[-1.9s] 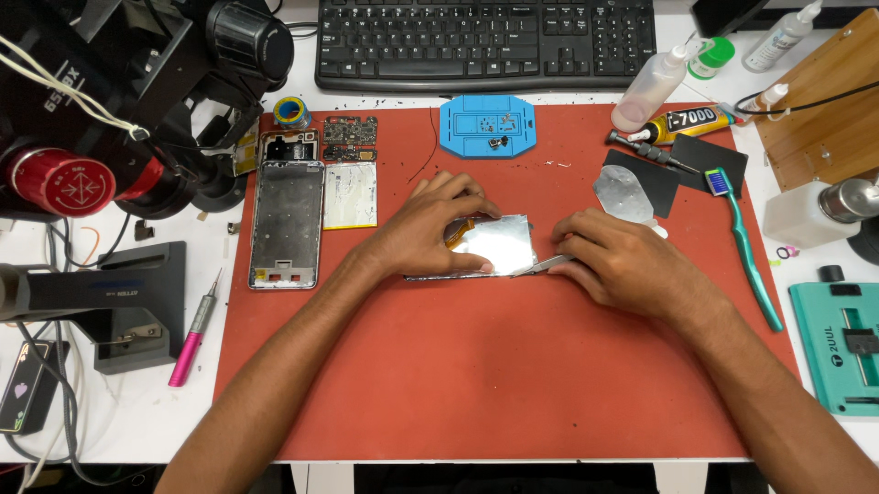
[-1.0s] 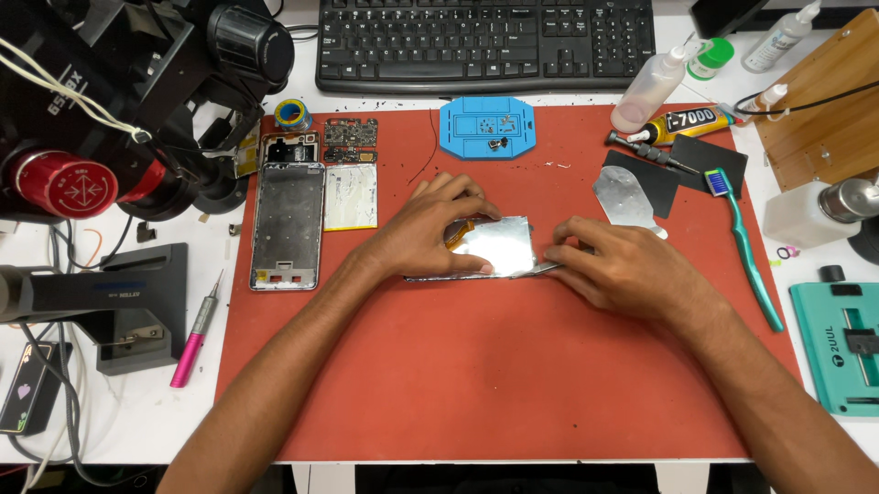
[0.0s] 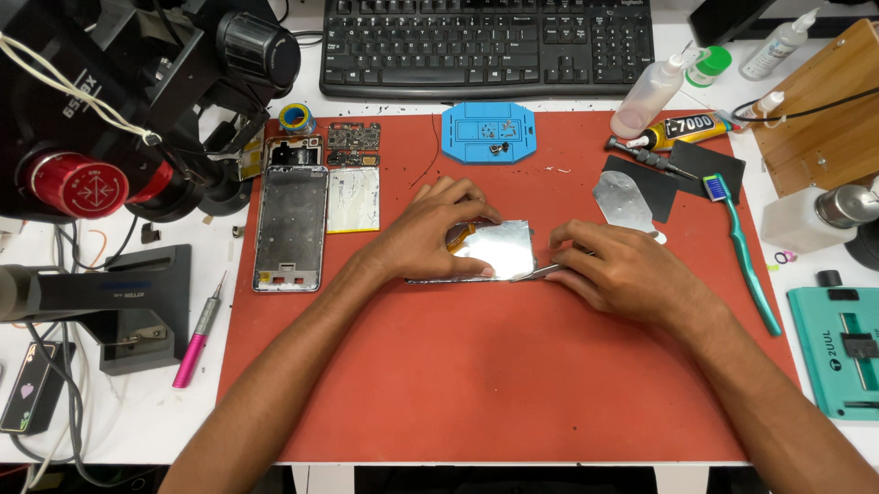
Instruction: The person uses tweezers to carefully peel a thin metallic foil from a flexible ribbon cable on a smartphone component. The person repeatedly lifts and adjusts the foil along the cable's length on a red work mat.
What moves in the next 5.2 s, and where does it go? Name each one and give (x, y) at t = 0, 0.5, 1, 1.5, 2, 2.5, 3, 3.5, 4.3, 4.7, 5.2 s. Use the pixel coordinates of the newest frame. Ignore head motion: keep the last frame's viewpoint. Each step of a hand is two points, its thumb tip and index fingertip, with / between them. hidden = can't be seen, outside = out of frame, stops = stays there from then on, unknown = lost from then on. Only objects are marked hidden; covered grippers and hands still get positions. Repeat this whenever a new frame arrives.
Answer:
left hand: (494, 279)/(497, 224) (493, 279)/(497, 224) (494, 279)/(497, 224) (495, 279)/(498, 224) (494, 279)/(497, 224) (493, 278)/(497, 223) (493, 278)/(497, 224) (494, 278)/(498, 223) (502, 270)/(495, 232) (512, 272)/(494, 234) (515, 270)/(493, 235)
right hand: (553, 267)/(565, 264) (552, 272)/(557, 264) (553, 272)/(565, 271) (550, 266)/(565, 271) (544, 270)/(561, 268) (546, 278)/(557, 268) (543, 279)/(552, 272) (545, 272)/(557, 277) (543, 281)/(564, 282) (549, 274)/(555, 279) (537, 275)/(545, 268)

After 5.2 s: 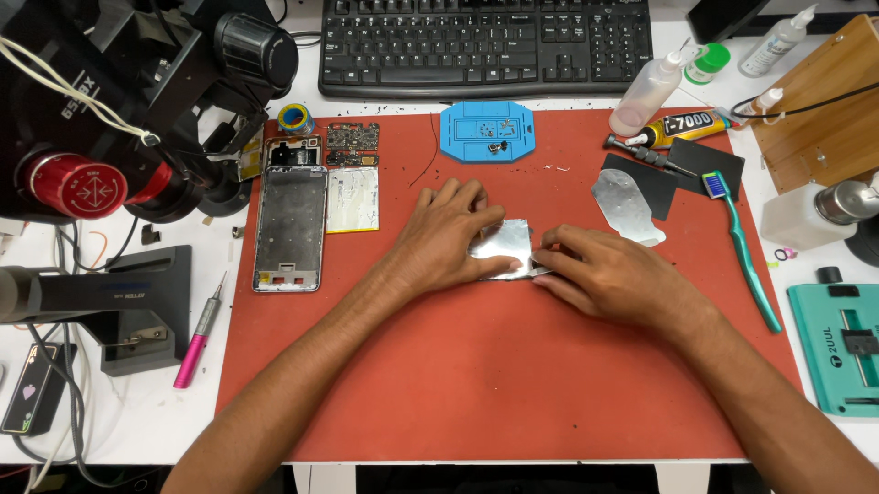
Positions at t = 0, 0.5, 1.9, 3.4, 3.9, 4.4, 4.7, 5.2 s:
metal tweezers: (543, 272) (538, 273) (545, 273) (530, 273) (550, 271) (537, 258) stops
left hand: (515, 268)/(493, 234) (496, 273)/(495, 229) (498, 273)/(497, 226) (502, 272)/(507, 221) (501, 269)/(505, 222) (501, 277)/(504, 222) (507, 278)/(511, 202) (517, 261)/(521, 257)
right hand: (537, 273)/(545, 266) (540, 278)/(552, 270) (545, 272)/(553, 268) (539, 269)/(538, 268) (534, 285)/(533, 277) (542, 260)/(539, 252) (542, 255)/(546, 254) (539, 264)/(547, 262)

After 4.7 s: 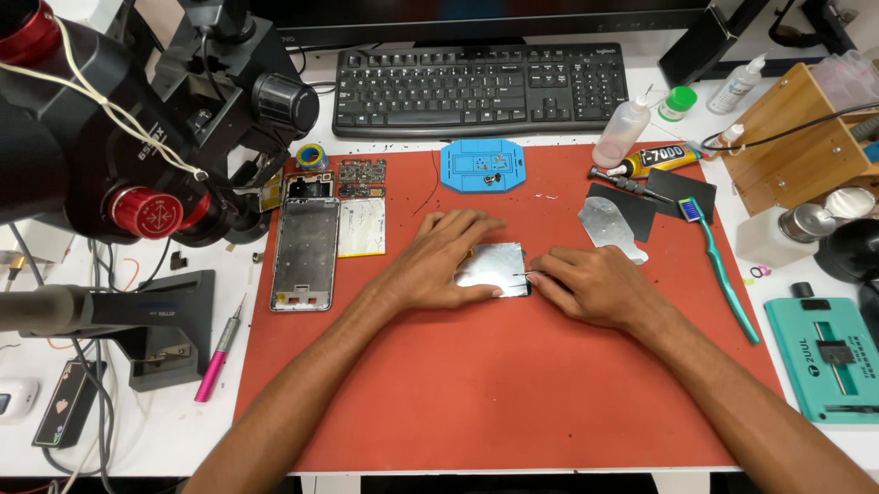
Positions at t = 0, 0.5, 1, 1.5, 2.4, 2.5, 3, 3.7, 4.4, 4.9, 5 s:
metal tweezers: (532, 274) (532, 279) (534, 287) (533, 290) (535, 292) (535, 292) (542, 276) (542, 271) (545, 270) (532, 296) (532, 295)
left hand: (501, 296)/(504, 228) (510, 280)/(514, 277) (525, 297)/(512, 290) (519, 298)/(508, 296) (523, 299)/(505, 300) (525, 299)/(507, 300) (496, 259)/(487, 263) (451, 203)/(449, 200) (468, 274)/(468, 213) (487, 295)/(486, 236) (489, 294)/(486, 238)
right hand: (533, 275)/(537, 274) (532, 284)/(539, 282) (528, 288)/(553, 292) (526, 292)/(555, 298) (526, 293)/(560, 302) (525, 294)/(561, 301) (531, 281)/(562, 283) (531, 282)/(537, 268) (523, 282)/(514, 276) (525, 298)/(532, 299) (524, 298)/(533, 298)

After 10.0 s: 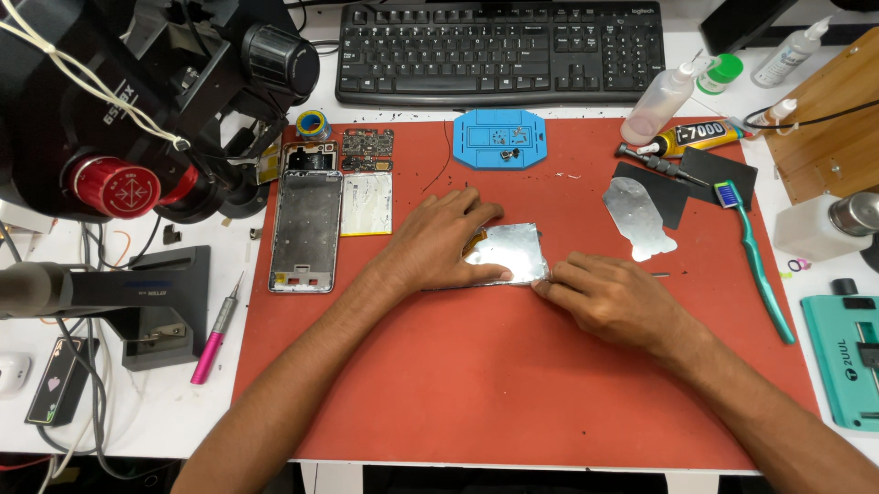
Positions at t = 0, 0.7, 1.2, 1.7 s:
right hand: (552, 287)/(550, 292) (553, 283)/(547, 287) (549, 282)/(541, 281) (544, 282)/(546, 273)

